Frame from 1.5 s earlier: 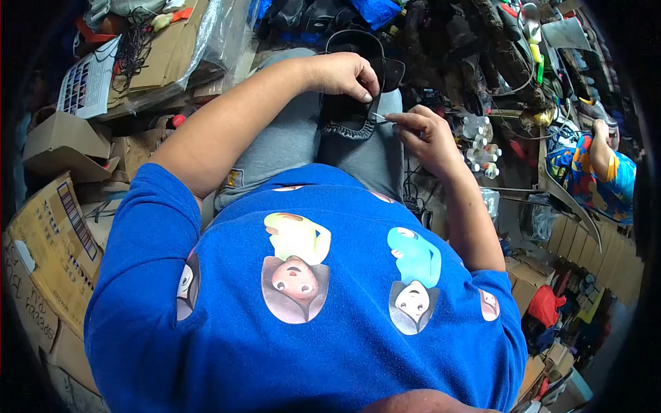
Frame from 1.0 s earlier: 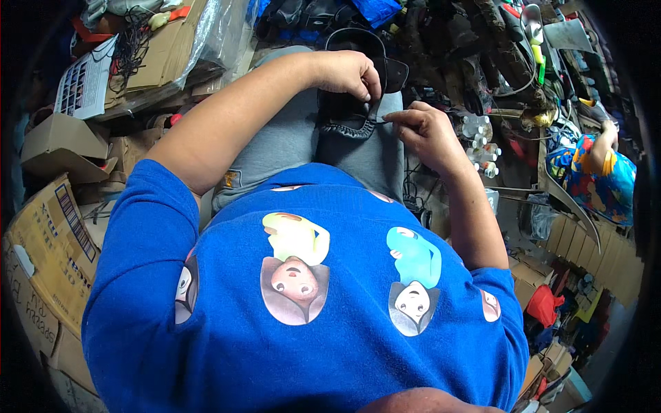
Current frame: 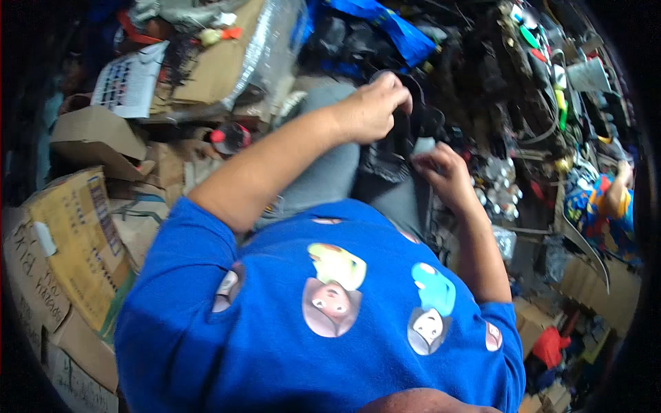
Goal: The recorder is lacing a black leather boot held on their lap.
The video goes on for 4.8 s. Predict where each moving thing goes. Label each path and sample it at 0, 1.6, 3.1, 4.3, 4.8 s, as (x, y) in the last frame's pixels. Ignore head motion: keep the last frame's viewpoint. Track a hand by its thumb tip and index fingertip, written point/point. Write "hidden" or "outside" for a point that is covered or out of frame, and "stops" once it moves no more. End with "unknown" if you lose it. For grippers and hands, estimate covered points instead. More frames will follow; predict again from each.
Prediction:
thin black lace with metal tips: (411, 158) (400, 156) (417, 159) (427, 157) (398, 154)
left hand: (390, 113)/(405, 109) (384, 150)/(393, 148) (389, 155)/(391, 152) (402, 155)/(396, 152) (263, 109)/(263, 93)
right hand: (420, 170)/(415, 159) (417, 169)/(407, 158) (425, 185)/(429, 181) (473, 130)/(460, 128) (481, 203)/(482, 195)

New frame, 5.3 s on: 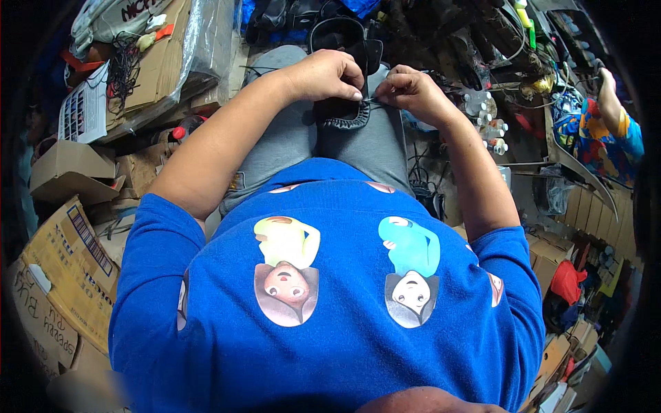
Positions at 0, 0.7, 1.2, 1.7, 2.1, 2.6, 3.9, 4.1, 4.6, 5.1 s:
thin black lace with metal tips: (374, 98) (370, 103) (364, 104) (362, 102) (340, 99) (354, 97) (375, 104) (375, 103) (385, 100) (371, 105)
left hand: (357, 100)/(354, 90) (353, 103)/(363, 96) (345, 103)/(363, 97) (352, 88)/(359, 63) (282, 111)/(291, 96) (266, 79)/(259, 86) (332, 120)/(338, 97) (356, 85)/(357, 51) (361, 88)/(364, 62) (358, 91)/(363, 83)
right hand: (385, 100)/(379, 94) (381, 111)/(373, 103) (384, 112)/(373, 113) (374, 103)/(369, 99) (493, 103)/(465, 77) (394, 108)/(411, 116) (373, 64)/(389, 46) (383, 92)/(393, 80) (405, 113)/(410, 114) (389, 113)/(379, 100)

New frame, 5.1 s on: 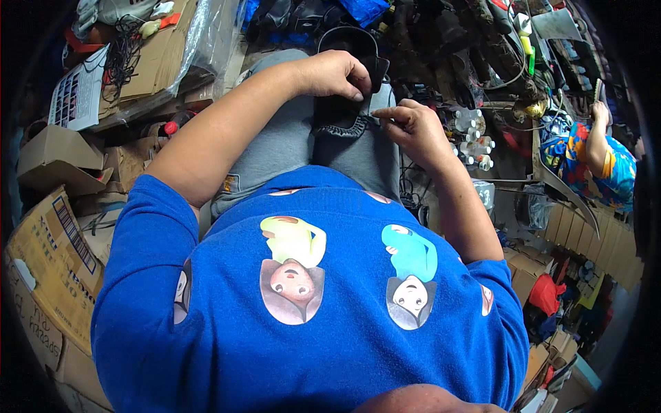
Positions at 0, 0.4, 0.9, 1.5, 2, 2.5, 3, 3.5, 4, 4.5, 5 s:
black leather boot: (348, 85) (348, 83) (348, 83) (349, 80) (348, 80) (349, 80) (350, 81) (349, 77) (346, 74) (345, 73) (340, 74)
thin black lace with metal tips: (369, 118) (368, 112) (355, 110) (356, 108) (359, 110) (360, 110) (361, 112) (360, 109) (358, 108) (379, 114) (375, 115)
left hand: (357, 102)/(363, 94) (358, 105)/(368, 97) (332, 67)/(357, 58) (329, 110)/(335, 104) (330, 106)/(344, 104) (329, 106)/(343, 106) (336, 108)/(346, 106) (343, 113)/(345, 103) (336, 104)/(334, 99) (343, 104)/(344, 102) (336, 108)/(337, 107)
right hand: (386, 127)/(377, 114) (386, 120)/(375, 110) (375, 121)/(371, 110) (383, 127)/(370, 113) (389, 119)/(373, 111) (388, 120)/(372, 111) (384, 122)/(369, 110) (371, 116)/(365, 106) (369, 111)/(372, 110) (404, 124)/(404, 123) (398, 124)/(402, 114)

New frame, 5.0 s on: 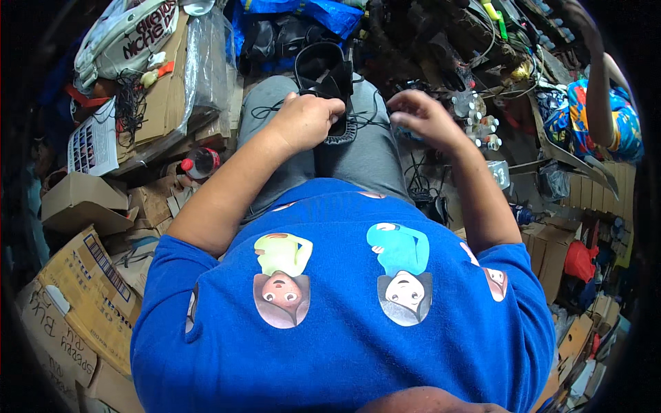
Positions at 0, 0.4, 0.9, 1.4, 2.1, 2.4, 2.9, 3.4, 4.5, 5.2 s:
black leather boot: (328, 87) (321, 89) (326, 88) (311, 98) (311, 98) (315, 98) (313, 99) stops
thin black lace with metal tips: (369, 118) (361, 115) (346, 111) (350, 101) (342, 116) (348, 108) (345, 116) (342, 118) stops
left hand: (332, 119)/(333, 117) (326, 123)/(330, 121) (326, 122)/(330, 121) (276, 121)/(275, 126) (262, 142)/(253, 116) (333, 113)/(327, 82) (333, 118)/(333, 110) (330, 118)/(329, 113) (333, 120)/(328, 114) (325, 126)/(335, 119)
right hand: (392, 121)/(394, 112) (397, 97)/(399, 90) (365, 117)/(360, 114) (396, 63)/(391, 67) (419, 115)/(413, 108) (364, 106)/(355, 100) (356, 115)/(349, 112) (354, 117)/(350, 114) (358, 114)/(349, 110) (356, 128)/(345, 122)

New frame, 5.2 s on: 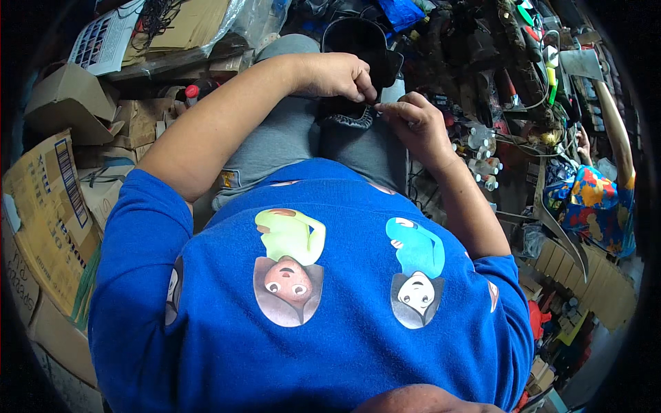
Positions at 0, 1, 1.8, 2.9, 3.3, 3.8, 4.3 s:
black leather boot: (354, 72) (351, 68) (351, 68) (361, 79) (362, 83) (359, 80) (361, 77)
thin black lace with metal tips: (374, 106) (364, 103) (352, 89) (388, 125) (387, 123) (382, 123) (385, 109)
left hand: (359, 104)/(369, 102) (326, 113)/(331, 87) (252, 21)/(251, 49) (377, 81)/(382, 71) (361, 96)/(375, 75) (364, 100)/(371, 89) (372, 97)/(385, 89)
right hand: (388, 119)/(380, 109) (405, 109)/(400, 110) (410, 121)/(411, 128) (397, 140)/(412, 151) (406, 135)/(397, 118) (401, 134)/(390, 120) (406, 121)/(390, 108)

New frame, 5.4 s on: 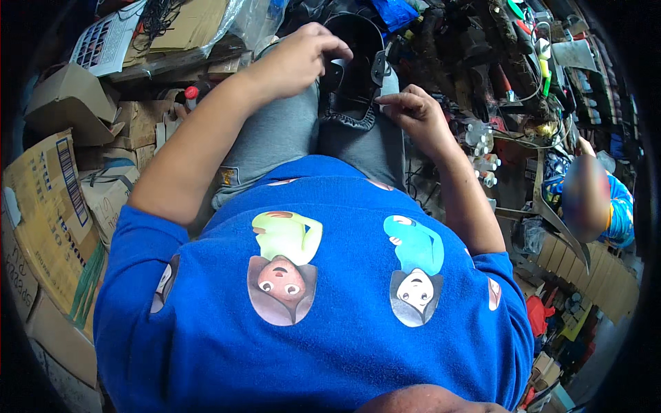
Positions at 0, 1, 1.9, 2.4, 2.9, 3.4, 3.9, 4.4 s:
thin black lace with metal tips: (370, 103) (366, 102) (366, 103) (370, 103) (386, 109) (375, 107) (376, 97) (360, 101)
left hand: (319, 63)/(344, 55) (339, 101)/(349, 96) (343, 106)/(347, 94) (352, 100)/(348, 95) (348, 100)/(354, 97) (341, 102)/(348, 98) (307, 89)/(311, 87) (173, 86)/(168, 80)
right hand: (386, 114)/(378, 102) (392, 111)/(376, 100) (381, 114)/(373, 98) (380, 105)/(384, 103) (408, 114)/(411, 112) (391, 107)/(384, 101) (438, 79)/(433, 81) (470, 148)/(471, 143)

